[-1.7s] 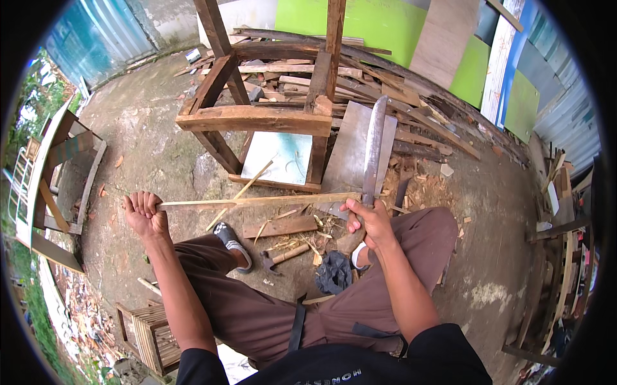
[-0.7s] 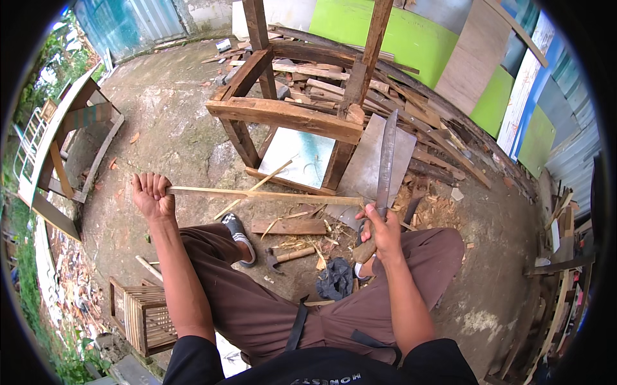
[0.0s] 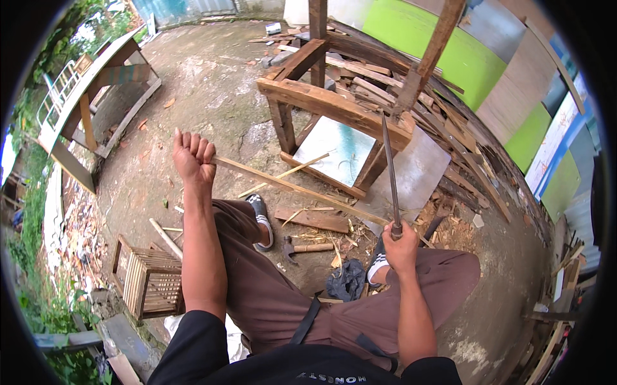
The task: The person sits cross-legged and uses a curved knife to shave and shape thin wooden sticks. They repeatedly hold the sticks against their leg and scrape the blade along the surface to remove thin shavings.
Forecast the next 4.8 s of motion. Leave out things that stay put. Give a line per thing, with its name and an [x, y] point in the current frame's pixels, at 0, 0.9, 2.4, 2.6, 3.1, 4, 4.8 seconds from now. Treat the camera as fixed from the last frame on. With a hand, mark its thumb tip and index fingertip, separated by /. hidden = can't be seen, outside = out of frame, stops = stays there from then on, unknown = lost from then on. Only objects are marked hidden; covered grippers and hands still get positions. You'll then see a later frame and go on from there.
long knife with wooden handle: [392, 181] [321, 173] [403, 228] [394, 243] [393, 234] [342, 227] [317, 214]
thin flat bamboo strip: [294, 188] [297, 188] [346, 211] [297, 200] [312, 209] [309, 203] [315, 198]
left hand: [175, 128]/[184, 150] [259, 103]/[272, 114] [298, 202]/[311, 213] [230, 181]/[257, 198] [303, 190]/[301, 211] [273, 170]/[292, 202] [282, 166]/[293, 197]
right hand: [387, 227]/[390, 230] [319, 210]/[322, 206] [413, 215]/[399, 218] [395, 234]/[385, 239] [390, 231]/[383, 236] [346, 235]/[337, 245] [325, 236]/[321, 249]

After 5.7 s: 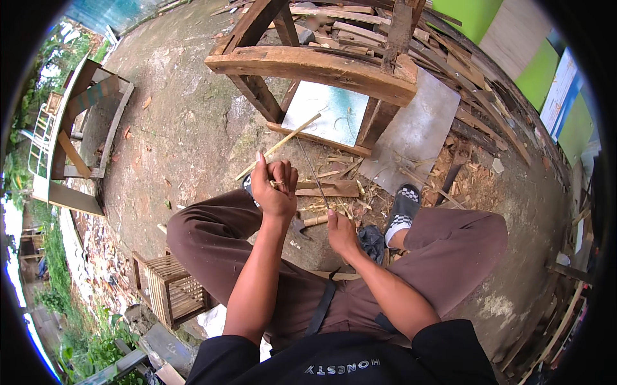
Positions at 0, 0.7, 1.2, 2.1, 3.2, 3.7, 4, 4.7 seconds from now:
long knife with wooden handle: [319, 189] [331, 199] [330, 183] [322, 187] [328, 197] [325, 196] [334, 199] [333, 200]
left hand: [255, 154]/[273, 187] [257, 151]/[278, 185] [262, 146]/[282, 180] [249, 145]/[270, 179] [245, 149]/[267, 181] [248, 152]/[271, 184] [276, 153]/[297, 191] [260, 158]/[283, 193]
right hand: [331, 211]/[331, 220] [333, 207]/[332, 215] [337, 205]/[334, 220] [331, 207]/[332, 219] [333, 211]/[335, 224] [332, 216]/[335, 229] [336, 219]/[335, 235] [335, 216]/[338, 225]

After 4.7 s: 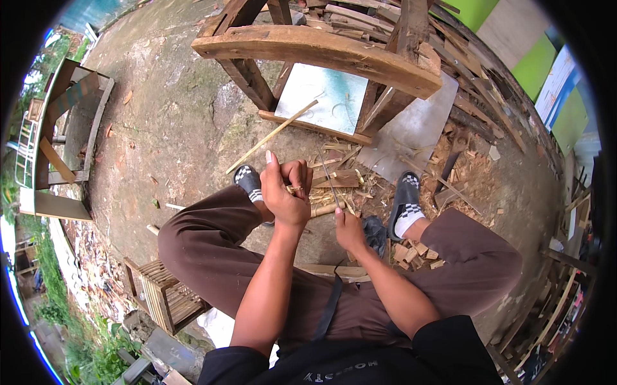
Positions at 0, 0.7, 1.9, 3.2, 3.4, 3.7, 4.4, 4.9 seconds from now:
long knife with wooden handle: [334, 193] [299, 174] [338, 207] [324, 200] [297, 189] [312, 188] [331, 200] [331, 198]
left hand: [261, 155]/[290, 194] [244, 156]/[273, 191] [243, 153]/[277, 190] [216, 163]/[249, 194] [217, 165]/[250, 197] [217, 163]/[251, 195] [220, 167]/[255, 200] [229, 164]/[263, 197]
right hand: [337, 209]/[339, 218] [313, 204]/[320, 211] [332, 218]/[339, 221] [326, 220]/[332, 224] [311, 216]/[316, 217] [320, 218]/[326, 219] [330, 225]/[336, 224] [332, 224]/[337, 226]

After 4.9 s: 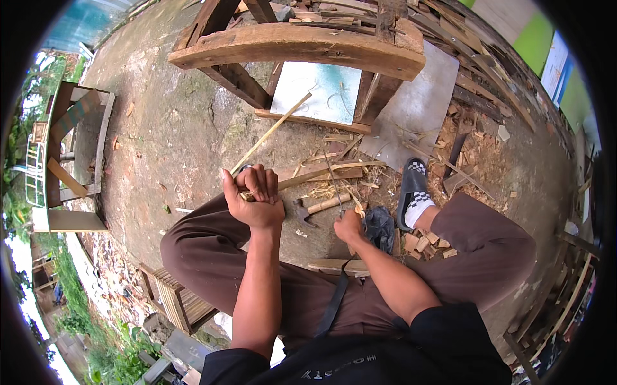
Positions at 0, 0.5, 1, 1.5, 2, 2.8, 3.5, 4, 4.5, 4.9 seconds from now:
long knife with wooden handle: [335, 191] [339, 203] [343, 190] [320, 195] [303, 182] [320, 181] [312, 180] [312, 183] [312, 182] [295, 179]
thin flat bamboo strip: [305, 178] [303, 180] [301, 191] [288, 195] [294, 190] [301, 193] [300, 192] [295, 192] [289, 191] [284, 188]
left hand: [217, 171]/[253, 199] [213, 174]/[249, 199] [226, 180]/[255, 204] [229, 185]/[257, 215] [237, 183]/[264, 220] [239, 203]/[274, 229] [234, 202]/[269, 228] [227, 203]/[263, 225] [219, 202]/[256, 224] [218, 196]/[255, 215]
right hand: [338, 217]/[343, 218] [338, 221]/[345, 221] [345, 193]/[353, 210] [327, 211]/[331, 225] [318, 208]/[321, 221] [329, 202]/[332, 221] [324, 203]/[326, 218] [322, 203]/[324, 219] [321, 203]/[323, 218] [308, 202]/[314, 219]

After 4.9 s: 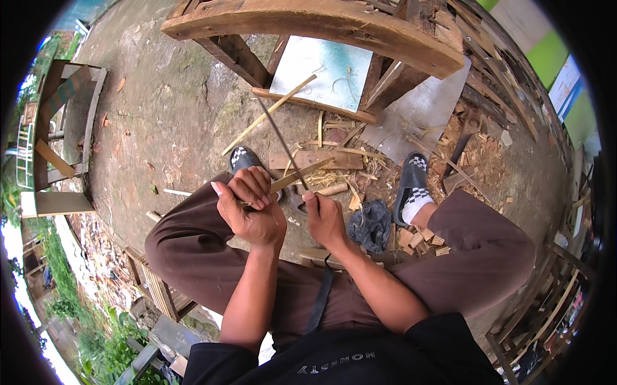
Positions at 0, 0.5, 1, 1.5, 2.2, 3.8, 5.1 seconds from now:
long knife with wooden handle: [294, 166] [276, 177] [298, 174] [284, 173] [306, 170] [315, 174] [334, 183]
left hand: [210, 186]/[252, 209] [228, 193]/[266, 212] [217, 191]/[260, 209] [224, 190]/[265, 210] [222, 188]/[259, 211] [192, 185]/[226, 203] [192, 174]/[223, 188]
right hand: [307, 192]/[311, 209] [302, 210]/[309, 227] [316, 201]/[321, 218] [306, 206]/[311, 221] [318, 196]/[324, 211] [324, 195]/[326, 208] [344, 201]/[345, 214]

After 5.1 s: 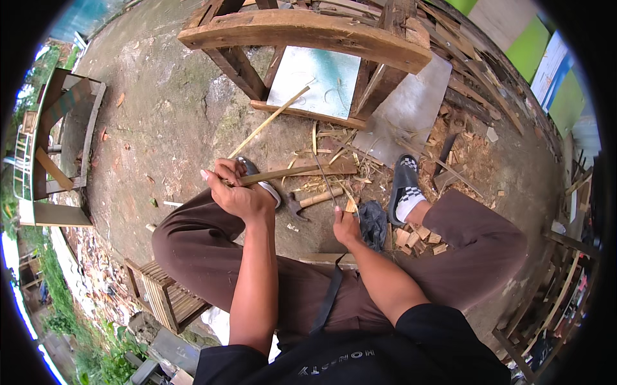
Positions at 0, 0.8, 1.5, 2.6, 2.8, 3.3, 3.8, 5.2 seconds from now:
long knife with wooden handle: [329, 189] [326, 185] [327, 176] [327, 172] [334, 176] [338, 179] [333, 183] [343, 188]
thin flat bamboo strip: [281, 173] [283, 176] [280, 166] [259, 159] [261, 160] [265, 161] [266, 169] [266, 185]
left hand: [201, 169]/[229, 182] [201, 178]/[228, 183] [207, 169]/[249, 193] [199, 162]/[239, 182] unknown
right hand: [340, 205]/[342, 219] [331, 199]/[330, 216] [329, 186]/[330, 203] [335, 188]/[337, 198] [338, 189]/[340, 201] [341, 193]/[344, 204] [337, 196]/[339, 205] [349, 193]/[350, 216]

